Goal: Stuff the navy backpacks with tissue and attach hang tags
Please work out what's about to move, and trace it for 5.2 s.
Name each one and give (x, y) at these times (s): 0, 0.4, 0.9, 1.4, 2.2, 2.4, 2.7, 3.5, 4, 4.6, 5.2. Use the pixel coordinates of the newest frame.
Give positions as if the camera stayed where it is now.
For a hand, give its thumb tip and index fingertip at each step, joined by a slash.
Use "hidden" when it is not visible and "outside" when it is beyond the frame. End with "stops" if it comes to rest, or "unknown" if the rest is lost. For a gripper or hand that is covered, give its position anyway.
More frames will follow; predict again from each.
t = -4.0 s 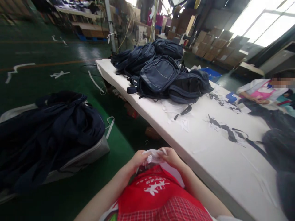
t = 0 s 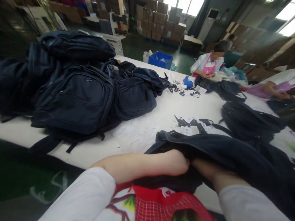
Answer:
crumpled white tissue wad: hidden (171, 147) (170, 131) (170, 133) (170, 137) (170, 136) hidden hidden hidden (157, 117) (180, 138)
navy backpack with padded straps: (217, 161) (186, 149) (176, 131) (173, 130) (170, 134) (172, 135) (182, 134) (169, 136) (181, 135) (185, 139) (188, 139)
left hand: (181, 167)/(180, 168) (177, 145)/(175, 143) (175, 128)/(170, 128) (174, 131)/(171, 129) (176, 133)/(171, 131) (177, 131)/(171, 130) (194, 132)/(190, 128) (195, 131)/(189, 130) (183, 117)/(180, 120) (166, 110)/(160, 111) (186, 128)/(184, 132)

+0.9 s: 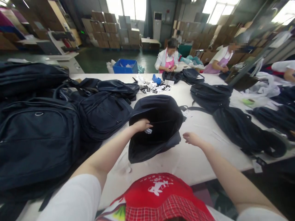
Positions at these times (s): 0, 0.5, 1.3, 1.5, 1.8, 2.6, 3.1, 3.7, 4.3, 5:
crumpled white tissue wad: (148, 131) (149, 133) (151, 137) (150, 136) hidden hidden hidden (128, 124) (155, 134) (157, 135)
navy backpack with padded straps: (156, 128) (154, 128) (153, 133) (154, 133) (159, 129) (148, 137) (157, 131) (163, 133) (164, 132) (162, 133)
left hand: (152, 127)/(149, 128) (153, 129)/(149, 128) (155, 131)/(150, 131) (155, 128)/(150, 129) (164, 124)/(161, 122) (163, 123)/(159, 124) (148, 115)/(147, 119) (133, 114)/(129, 118) (157, 123)/(156, 128) (155, 124)/(155, 130)
right hand: (183, 137)/(181, 137) (175, 126)/(174, 126) (173, 126)/(173, 128) (180, 125)/(180, 129) (182, 122)/(184, 127) (164, 128)/(162, 130) (165, 121)/(164, 127) (187, 124)/(184, 124) (161, 122)/(161, 120) (164, 120)/(164, 121)

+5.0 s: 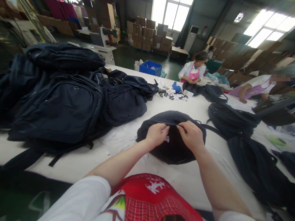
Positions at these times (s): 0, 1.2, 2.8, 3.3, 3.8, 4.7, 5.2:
crumpled white tissue wad: (167, 139) (153, 148) hidden hidden (137, 133) (164, 143) (148, 144)
navy backpack with padded straps: (171, 138) (164, 169) hidden hidden (137, 135) (148, 152) (148, 152)
black and pink hang tag set: hidden hidden hidden (177, 129) (180, 126) (171, 150) (153, 154)
left hand: (168, 127)/(166, 133) (157, 157)/(155, 157) unknown
right hand: (179, 127)/(178, 128) (163, 200)/(162, 194) (186, 139)/(184, 139) (171, 129)/(171, 128) (182, 119)/(181, 124) (200, 134)/(197, 141) (175, 138)/(173, 130)

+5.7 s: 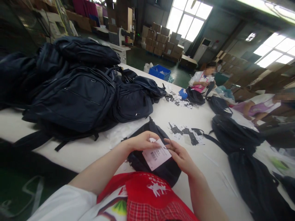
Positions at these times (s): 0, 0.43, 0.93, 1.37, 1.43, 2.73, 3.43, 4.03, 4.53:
crumpled white tissue wad: (153, 141) (149, 140) (157, 147) (153, 139) (156, 141) (163, 139) (134, 116) (124, 105) (121, 119)
navy backpack with padded straps: (153, 153) (153, 153) (153, 153) (153, 153) (153, 153) (163, 148) (139, 139) (128, 147) (133, 138)
black and pink hang tag set: (157, 155) (162, 162) (159, 161) (161, 152) (161, 154) (160, 154) (120, 134) (127, 124) (120, 102)
left hand: (161, 147)/(161, 147) (155, 149)/(155, 148) (165, 150)/(161, 153) (162, 148)/(158, 143) (162, 150)/(160, 143) (170, 143)/(163, 147) (140, 122)/(134, 126) (130, 112)/(133, 112) (131, 108)/(129, 109)
right hand: (169, 150)/(165, 141) (172, 152)/(167, 141) (167, 147)/(164, 140) (179, 136)/(175, 128) (178, 137)/(174, 129) (191, 152)/(185, 149) (135, 125)/(136, 127) (137, 122)/(132, 104) (132, 114)/(129, 112)

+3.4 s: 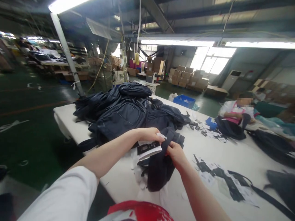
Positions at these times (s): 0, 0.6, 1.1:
crumpled white tissue wad: (161, 136) (156, 127) (152, 137)
navy backpack with padded straps: (162, 161) (152, 162) (157, 156)
black and pink hang tag set: (149, 150) (156, 141) (154, 124)
left hand: (165, 142)/(160, 145) (160, 132)/(161, 133) (160, 129)/(159, 130)
right hand: (161, 145)/(161, 147) (164, 141)/(162, 127) (161, 134)/(159, 133)

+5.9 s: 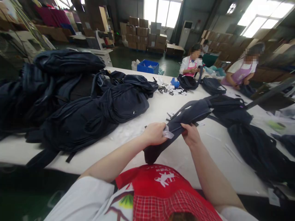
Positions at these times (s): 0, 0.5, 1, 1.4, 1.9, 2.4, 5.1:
crumpled white tissue wad: (167, 133) (158, 131) (159, 131) (155, 132) (150, 123) (154, 133) (152, 130)
navy backpack with white logo: (177, 126) (154, 150) (153, 148) (152, 148) (137, 147) (145, 143) (156, 139)
left hand: (166, 135)/(165, 129) (162, 135)/(161, 137) (164, 135)/(160, 137) (162, 133)/(157, 136) (149, 123)/(148, 125) (161, 129)/(151, 135) (153, 130)/(153, 137)
right hand: (180, 123)/(183, 119) (161, 144)/(162, 138) (160, 142)/(158, 142) (177, 123)/(176, 125) (162, 116)/(162, 118) (176, 114)/(178, 116) unknown

